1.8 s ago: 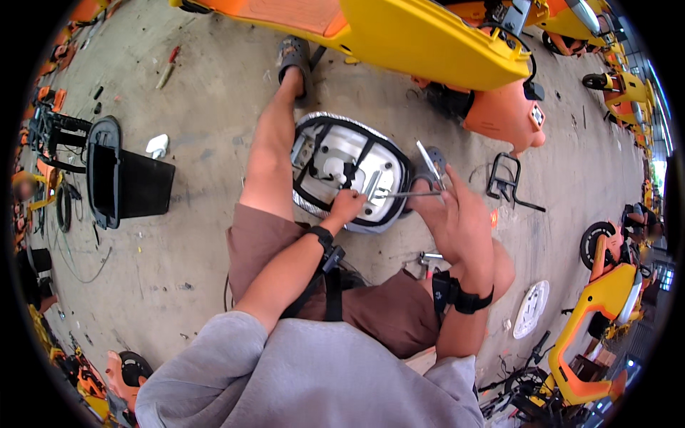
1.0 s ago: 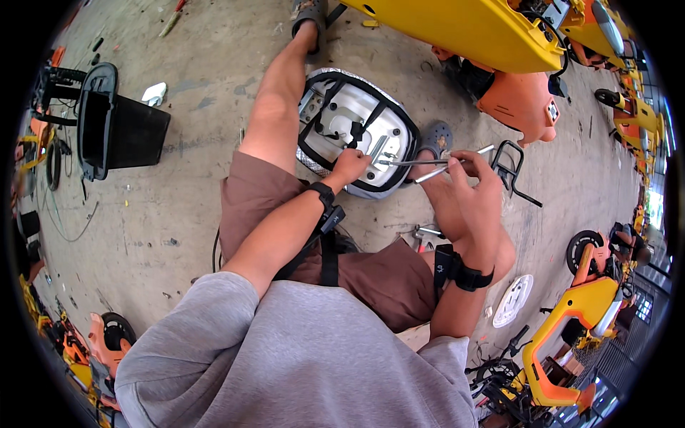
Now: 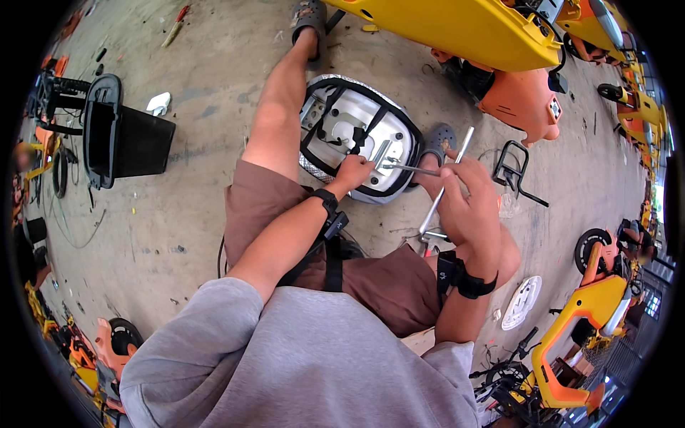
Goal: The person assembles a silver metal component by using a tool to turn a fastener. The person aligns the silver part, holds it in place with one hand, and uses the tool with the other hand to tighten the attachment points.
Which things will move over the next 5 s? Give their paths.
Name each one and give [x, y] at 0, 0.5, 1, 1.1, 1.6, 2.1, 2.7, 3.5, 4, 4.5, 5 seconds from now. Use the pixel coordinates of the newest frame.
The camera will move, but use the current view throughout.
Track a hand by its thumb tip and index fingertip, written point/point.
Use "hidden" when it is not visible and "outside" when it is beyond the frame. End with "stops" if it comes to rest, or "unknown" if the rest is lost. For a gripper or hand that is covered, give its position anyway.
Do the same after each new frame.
silver T-handle socket wrench: [437, 173] [437, 167] [453, 157] [452, 153] [438, 165] [448, 173] [441, 178] [486, 148] [449, 128] [433, 161] [447, 168]
right hand: [450, 173]/[448, 155] [465, 172]/[460, 151] [462, 174]/[462, 169] [459, 172]/[460, 168] [462, 179]/[463, 163] [455, 173]/[453, 163] [466, 178]/[455, 150] [456, 161]/[463, 127] [440, 158]/[444, 127] [456, 171]/[450, 150] [463, 170]/[457, 156]

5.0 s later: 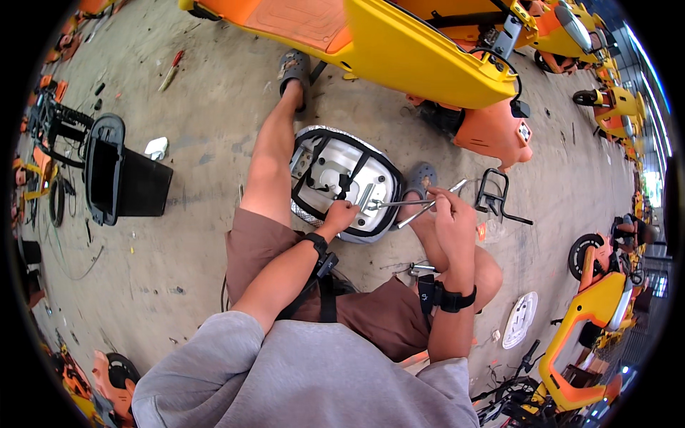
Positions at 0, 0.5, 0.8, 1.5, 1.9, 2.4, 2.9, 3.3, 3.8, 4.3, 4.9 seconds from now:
silver T-handle socket wrench: [424, 203] [440, 181] [453, 174] [441, 178] [439, 173] [423, 166] [418, 165] [414, 167] [416, 167] [414, 172] [414, 174]
left hand: [357, 207]/[351, 216] [350, 203]/[354, 208] [360, 210]/[361, 201] [361, 213]/[358, 201] [362, 211]/[356, 203] [365, 211]/[362, 205] [368, 214]/[363, 208] [364, 215]/[363, 207] [368, 214]/[359, 208] [371, 214]/[365, 206] [370, 215]/[365, 208]
right hand: [438, 203]/[432, 191] [447, 192]/[450, 170] [453, 192]/[460, 172] [445, 195]/[448, 177] [440, 186]/[445, 170] [425, 183]/[431, 162] [422, 182]/[426, 162] [420, 184]/[422, 165] [421, 183]/[424, 164] [420, 187]/[423, 171] [417, 187]/[420, 172]

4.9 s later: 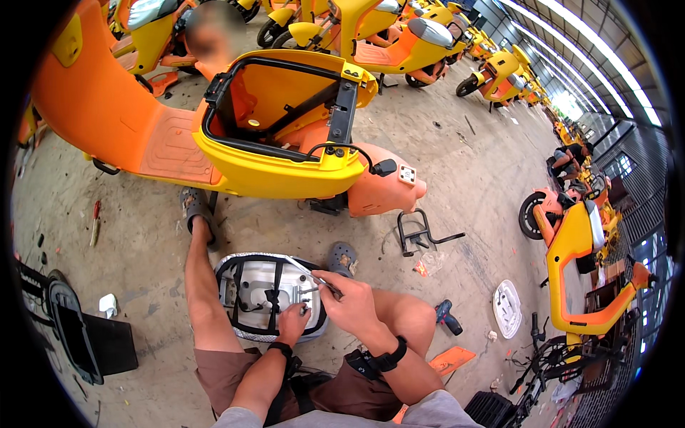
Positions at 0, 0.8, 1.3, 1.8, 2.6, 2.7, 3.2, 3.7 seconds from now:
silver T-handle socket wrench: [315, 276] [313, 273] [287, 279] [279, 286] [222, 264] [219, 268] [224, 263] [223, 261]
left hand: [311, 310]/[304, 305] [294, 305]/[295, 309] [289, 320]/[286, 318] [286, 327]/[282, 313] [271, 296]/[274, 292] [255, 297]/[254, 290] [268, 306]/[253, 296] [268, 305]/[248, 295]
right hand: [323, 285]/[319, 272] [325, 283]/[320, 268] [298, 289]/[290, 275] [291, 293]/[281, 280] [234, 271]/[223, 259] [232, 273]/[221, 261] [237, 270]/[227, 256] [232, 267]/[225, 253]

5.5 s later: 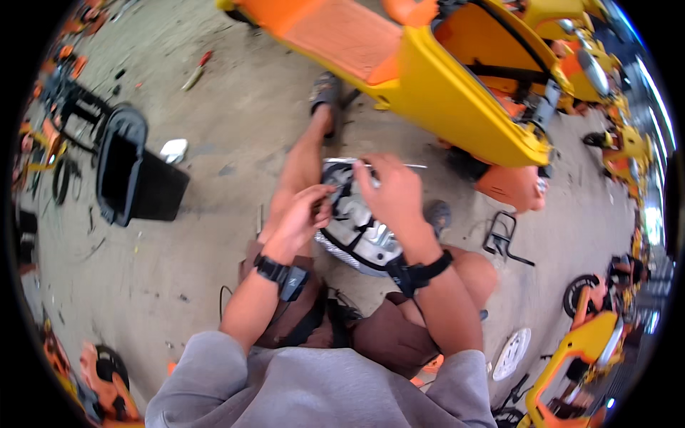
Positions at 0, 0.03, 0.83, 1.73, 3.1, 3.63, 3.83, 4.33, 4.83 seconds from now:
silver T-handle socket wrench: [364, 164] [367, 163] [361, 154] [362, 152] [361, 153] [361, 153] [362, 153] [362, 151] [361, 147]
left hand: [323, 189]/[332, 189] [324, 189]/[333, 190] [316, 191]/[327, 182] [312, 182]/[325, 184] [308, 190]/[322, 177] [308, 181]/[310, 192] stops
right hand: [361, 166]/[364, 162] [360, 165]/[365, 162] [355, 145]/[356, 154] [355, 144]/[356, 151] stops

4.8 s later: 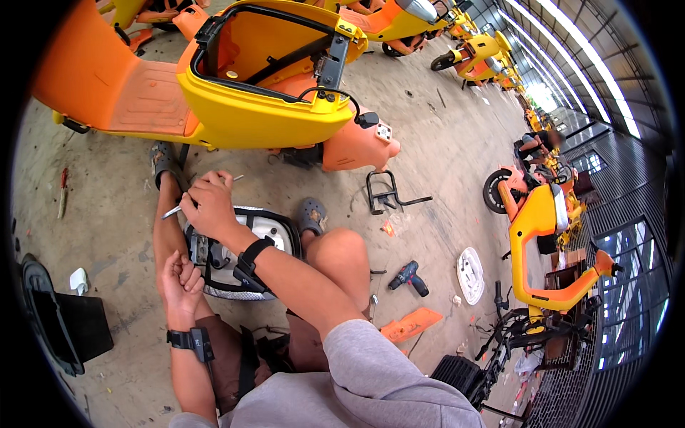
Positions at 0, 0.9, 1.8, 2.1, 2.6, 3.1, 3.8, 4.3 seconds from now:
silver T-handle socket wrench: [193, 201] [182, 221] [194, 213] [189, 224] [179, 220] [189, 223] [183, 209] [190, 218]
left hand: [175, 251]/[181, 262] [179, 249]/[184, 260] [186, 248]/[183, 265] [200, 252]/[205, 263] [198, 251]/[202, 262] [185, 249]/[190, 263] stops
right hand: [187, 197]/[191, 204] [178, 209]/[191, 165] [183, 209]/[203, 206] [202, 225]/[192, 214] [193, 217]/[194, 219] [183, 228]/[199, 220] [199, 207]/[195, 203] [183, 223]/[192, 221]

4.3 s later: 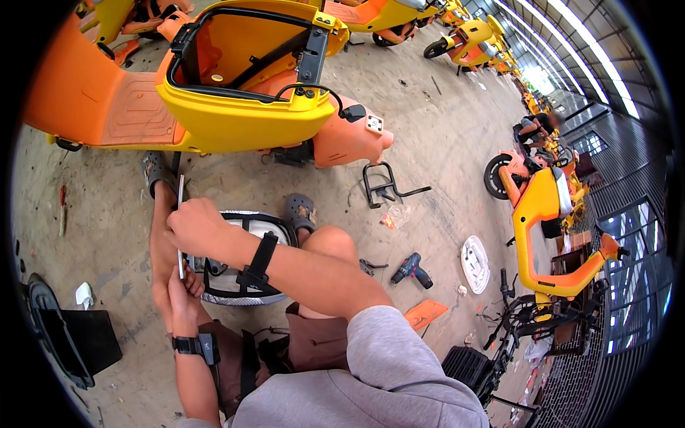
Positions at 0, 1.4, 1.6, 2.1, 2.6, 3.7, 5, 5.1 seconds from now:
silver T-handle socket wrench: [181, 227] [173, 224] [175, 225] [182, 219] [164, 221] [176, 215] [191, 204] [189, 211]
right hand: [175, 232]/[184, 229] [185, 234]/[179, 223] [187, 225]/[181, 219] [182, 235]/[188, 232] [188, 234]/[172, 227] [203, 230]/[167, 214] [194, 216]/[190, 200] [198, 218]/[192, 207]

